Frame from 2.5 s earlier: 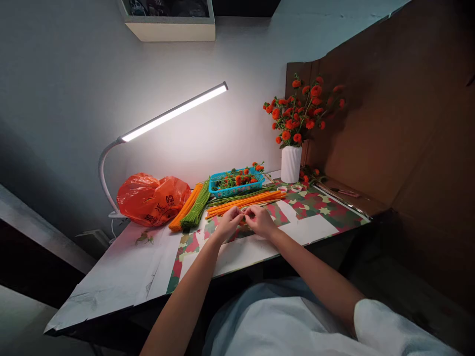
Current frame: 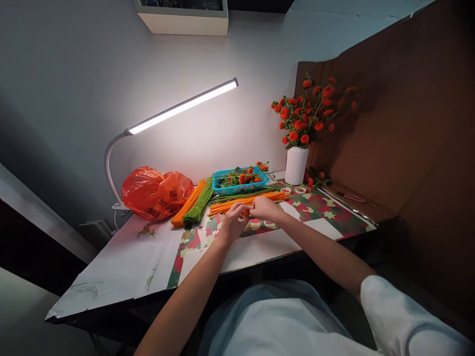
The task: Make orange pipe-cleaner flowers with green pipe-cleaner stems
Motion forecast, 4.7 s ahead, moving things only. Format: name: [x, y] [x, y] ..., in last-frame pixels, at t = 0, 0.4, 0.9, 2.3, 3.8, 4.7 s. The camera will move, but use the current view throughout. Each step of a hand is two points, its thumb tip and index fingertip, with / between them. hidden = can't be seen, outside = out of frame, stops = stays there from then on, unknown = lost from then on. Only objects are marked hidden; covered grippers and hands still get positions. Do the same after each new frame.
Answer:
left hand: [249, 217]/[252, 211] [244, 209]/[242, 203] [247, 209]/[244, 206] [245, 210]/[242, 211] [245, 210]/[241, 216] [246, 208]/[239, 208]
right hand: [251, 213]/[256, 216] [248, 198]/[254, 206] [247, 205]/[251, 214] stops

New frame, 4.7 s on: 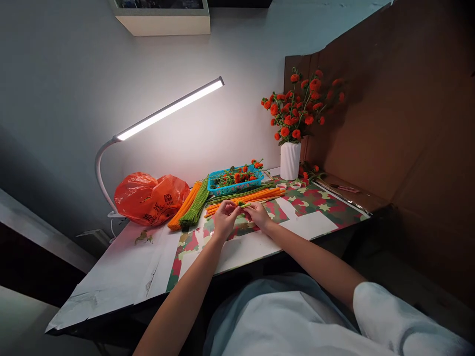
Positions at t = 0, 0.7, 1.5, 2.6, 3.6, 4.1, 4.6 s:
left hand: [241, 207]/[235, 207] [242, 206]/[238, 205] [243, 213]/[245, 208] [240, 208]/[237, 212] [244, 210]/[237, 215] stops

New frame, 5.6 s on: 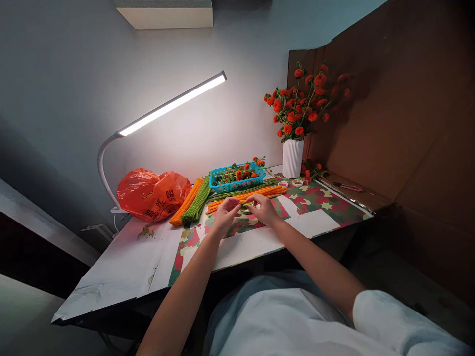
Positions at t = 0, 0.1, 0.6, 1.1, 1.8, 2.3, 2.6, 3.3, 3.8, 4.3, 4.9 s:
orange pipe-cleaner flower with green stem: [244, 206] [244, 206] [244, 207] [243, 206] [244, 205] [243, 204] [243, 205] [246, 207] [243, 206] [245, 206] [226, 201]
left hand: [243, 204]/[239, 203] [244, 205]/[240, 204] [244, 204]/[241, 204] [242, 202]/[241, 203] [244, 205]/[242, 203] [243, 204]/[241, 202] [242, 202]/[241, 200] [245, 206]/[243, 205] [242, 203]/[241, 203] [244, 206]/[243, 205] [229, 200]/[227, 199]
right hand: [247, 205]/[247, 204] [247, 205]/[247, 204] [245, 206]/[248, 207] [243, 208]/[241, 206] [243, 205]/[247, 207] [242, 203]/[245, 209] [242, 203]/[245, 206] [246, 204]/[247, 207] [244, 207]/[243, 205] [245, 206]/[244, 207] [237, 210]/[237, 209]

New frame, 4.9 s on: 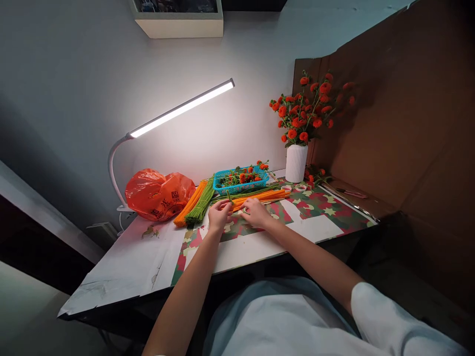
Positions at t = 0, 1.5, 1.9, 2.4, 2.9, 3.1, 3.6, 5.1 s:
orange pipe-cleaner flower with green stem: [229, 204] [240, 208] stops
left hand: [233, 203]/[231, 201] [241, 206]/[239, 206] [243, 205]/[239, 207] [241, 207]/[237, 208] [241, 206]/[240, 208] [243, 209]/[241, 209] [243, 209]/[237, 205] [242, 209]/[241, 209]

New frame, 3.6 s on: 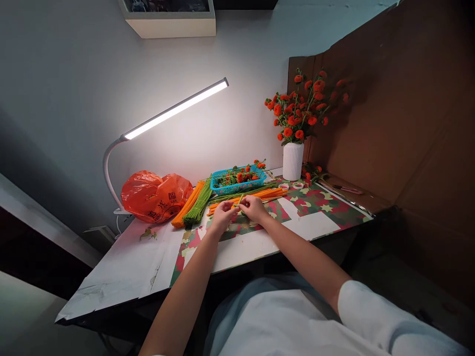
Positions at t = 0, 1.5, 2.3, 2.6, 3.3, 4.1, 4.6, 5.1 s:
left hand: [241, 208]/[234, 205] [239, 208]/[239, 208] [240, 209]/[236, 205] [235, 207]/[235, 205] [237, 209]/[237, 209] [237, 208]/[236, 210] [236, 204]/[235, 206] [239, 209]/[236, 215]

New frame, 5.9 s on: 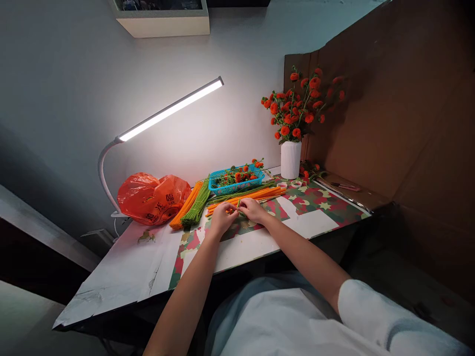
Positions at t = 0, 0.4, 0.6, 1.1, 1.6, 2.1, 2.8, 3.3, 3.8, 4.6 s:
left hand: [237, 211]/[237, 212] [236, 209]/[235, 215] [237, 208]/[236, 213] [237, 210]/[237, 212] [237, 211]/[234, 216] [238, 210]/[237, 212] [237, 210]/[234, 214] [234, 201]/[234, 211] [237, 211]/[237, 214] [238, 208]/[238, 212]

